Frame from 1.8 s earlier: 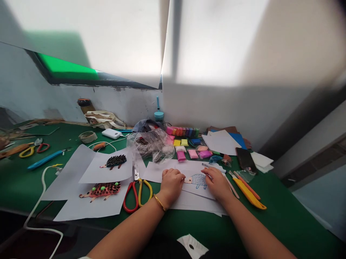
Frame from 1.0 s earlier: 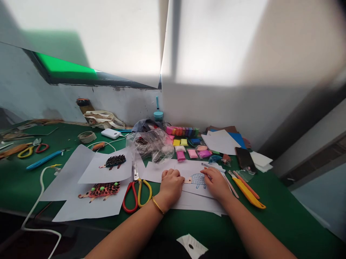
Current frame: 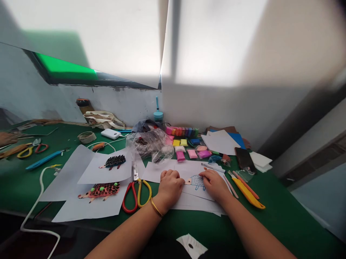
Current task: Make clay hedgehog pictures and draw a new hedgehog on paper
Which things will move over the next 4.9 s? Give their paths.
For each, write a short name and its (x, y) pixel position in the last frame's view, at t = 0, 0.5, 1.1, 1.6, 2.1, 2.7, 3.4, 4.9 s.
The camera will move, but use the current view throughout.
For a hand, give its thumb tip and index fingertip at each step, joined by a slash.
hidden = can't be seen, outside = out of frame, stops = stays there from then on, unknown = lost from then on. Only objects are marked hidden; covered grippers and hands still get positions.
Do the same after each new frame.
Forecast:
left hand: (182, 183)/(185, 185) (182, 183)/(185, 184) (181, 182)/(186, 180) (183, 182)/(185, 184) (183, 183)/(184, 185) (182, 185)/(184, 185) (181, 184)/(186, 182) (183, 162)/(183, 160)

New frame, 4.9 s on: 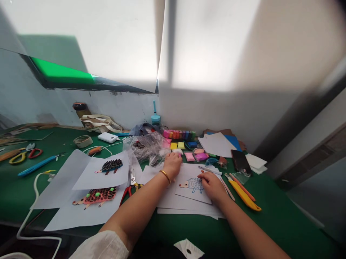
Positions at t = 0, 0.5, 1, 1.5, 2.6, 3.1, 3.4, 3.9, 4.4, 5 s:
left hand: (180, 165)/(181, 163) (179, 161)/(178, 165) (177, 177)/(178, 181) (179, 179)/(179, 183) (181, 184)/(182, 187) (180, 182)/(179, 185) (180, 183)/(178, 184) (181, 185)/(181, 185) (183, 187)/(185, 188) (182, 187)/(184, 187)

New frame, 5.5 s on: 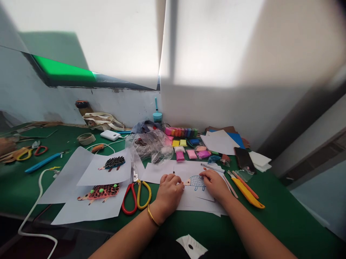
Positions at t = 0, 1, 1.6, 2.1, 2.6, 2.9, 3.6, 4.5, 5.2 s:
left hand: (183, 188)/(183, 190) (185, 202)/(184, 193) (183, 200)/(183, 195) (186, 204)/(187, 189) (187, 205)/(186, 190) (188, 206)/(186, 189) (186, 206)/(185, 194) (185, 199)/(186, 189) (181, 191)/(182, 195)
right hand: (205, 177)/(199, 175) (204, 177)/(199, 175) (207, 175)/(201, 173) (206, 175)/(201, 173) (209, 178)/(202, 176) (213, 183)/(206, 174) (211, 180)/(205, 175) stops

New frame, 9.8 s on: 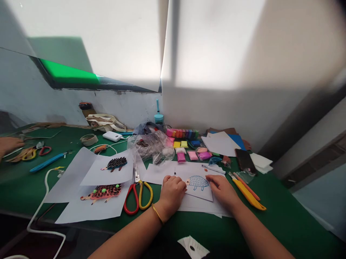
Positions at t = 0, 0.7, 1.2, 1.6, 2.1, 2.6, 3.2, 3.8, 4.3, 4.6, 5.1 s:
left hand: (185, 188)/(185, 189) (181, 192)/(184, 193) (184, 196)/(183, 194) (185, 197)/(185, 193) (182, 195)/(184, 196) (185, 197)/(184, 196) (188, 201)/(187, 192) (188, 202)/(187, 192) (180, 192)/(184, 190) (179, 192)/(185, 189) (181, 189)/(185, 188)

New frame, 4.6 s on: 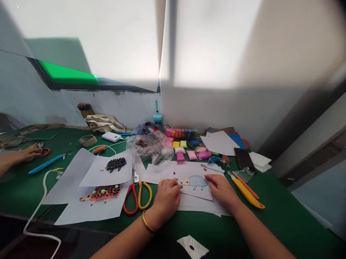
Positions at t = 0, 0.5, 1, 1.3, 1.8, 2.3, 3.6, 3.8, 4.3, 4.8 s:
left hand: (178, 192)/(184, 189) (180, 189)/(184, 188) (182, 189)/(184, 187) (180, 188)/(184, 185) (180, 190)/(185, 185) (177, 189)/(184, 181) (182, 190)/(186, 185) stops

